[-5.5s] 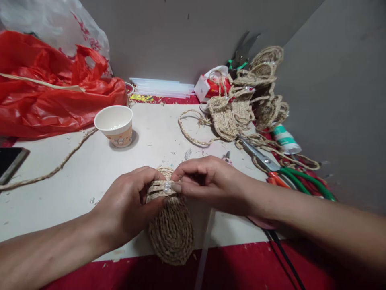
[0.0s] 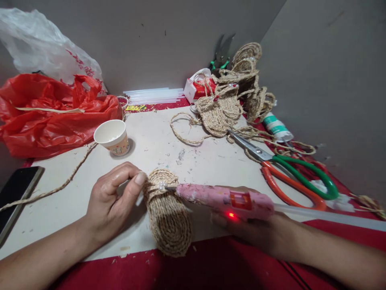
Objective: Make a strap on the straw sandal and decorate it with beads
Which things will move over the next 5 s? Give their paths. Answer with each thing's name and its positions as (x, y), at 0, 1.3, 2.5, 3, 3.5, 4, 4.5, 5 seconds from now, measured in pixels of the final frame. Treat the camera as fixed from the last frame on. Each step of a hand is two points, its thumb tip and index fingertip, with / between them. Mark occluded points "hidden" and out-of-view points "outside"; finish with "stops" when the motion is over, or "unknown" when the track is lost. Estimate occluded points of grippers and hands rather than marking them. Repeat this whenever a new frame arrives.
woven straw sandal: (168, 212) (168, 212) (169, 219) (164, 220) (162, 218) (162, 215) (161, 215) (160, 219)
pink hot glue gun: (232, 202) (252, 206) stops
left hand: (141, 178)/(144, 190) (149, 199)/(161, 193) (156, 206)/(163, 200) (151, 208)/(160, 197) (152, 204)/(161, 195) (153, 200)/(159, 179) (158, 198)/(158, 180) (158, 201)/(159, 181)
right hand: (206, 215)/(181, 194) (245, 193)/(238, 185) (170, 190)/(173, 196) (168, 194)/(173, 202) (167, 201)/(166, 199) (160, 197)/(169, 197) (169, 188)/(174, 192) (173, 199)/(171, 207)

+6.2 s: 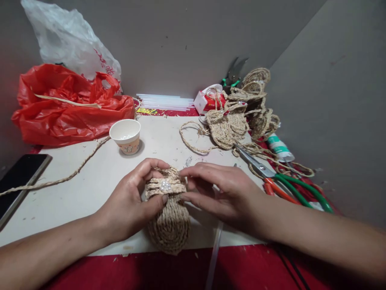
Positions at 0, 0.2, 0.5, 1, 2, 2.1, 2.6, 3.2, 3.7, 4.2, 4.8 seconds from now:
woven straw sandal: (168, 211) (165, 210) (172, 207) (169, 262) (149, 259) (146, 256) (138, 233) (148, 258) (146, 251) (147, 233) (158, 259)
left hand: (164, 197)/(169, 172) (160, 198)/(169, 171) (165, 200)/(170, 157) (198, 268)/(182, 220) (163, 258)/(161, 220) (158, 251)/(156, 215) (150, 233)/(148, 205) (166, 250)/(161, 218) (164, 241)/(158, 215) (161, 233)/(158, 204) (148, 238)/(163, 239)
right hand: (184, 193)/(179, 179) (178, 201)/(168, 179) (189, 187)/(184, 181) (204, 266)/(200, 234) outside/(160, 218) outside/(164, 212) (174, 253)/(156, 196) (170, 243)/(176, 265) (169, 258)/(156, 239) (166, 234)/(160, 221) (171, 238)/(159, 224)

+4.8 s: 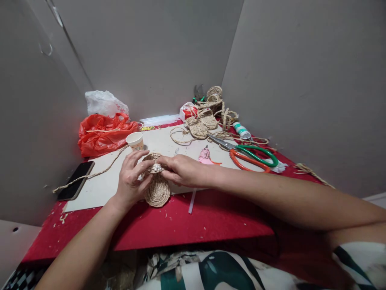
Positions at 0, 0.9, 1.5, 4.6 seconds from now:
woven straw sandal: (157, 181) (146, 176) (151, 177) (165, 188)
pink hot glue gun: (206, 158) (206, 158) hidden (175, 136)
left hand: (151, 170)/(155, 164) (142, 160)/(144, 154) (153, 165)/(160, 158) (149, 149)/(154, 152)
right hand: (162, 173)/(157, 171) (212, 168)/(220, 164) unknown

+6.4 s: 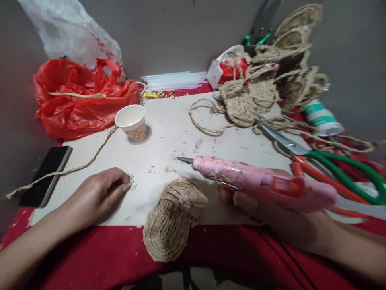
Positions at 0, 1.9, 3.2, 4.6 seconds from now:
left hand: (127, 188)/(127, 190) (186, 188)/(181, 195) (189, 201)/(184, 208) (172, 222)/(179, 223)

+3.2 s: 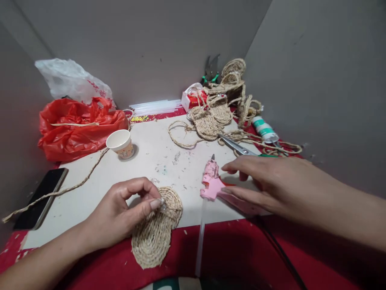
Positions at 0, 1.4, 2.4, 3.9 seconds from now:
woven straw sandal: (157, 227) (161, 221) (158, 226) (158, 227)
left hand: (160, 200)/(158, 207) (152, 222)/(160, 225) (147, 205)/(143, 214) (151, 205)/(148, 211)
right hand: (222, 187)/(220, 183) (175, 209)/(182, 205) (173, 206)/(179, 214) (172, 208)/(176, 216)

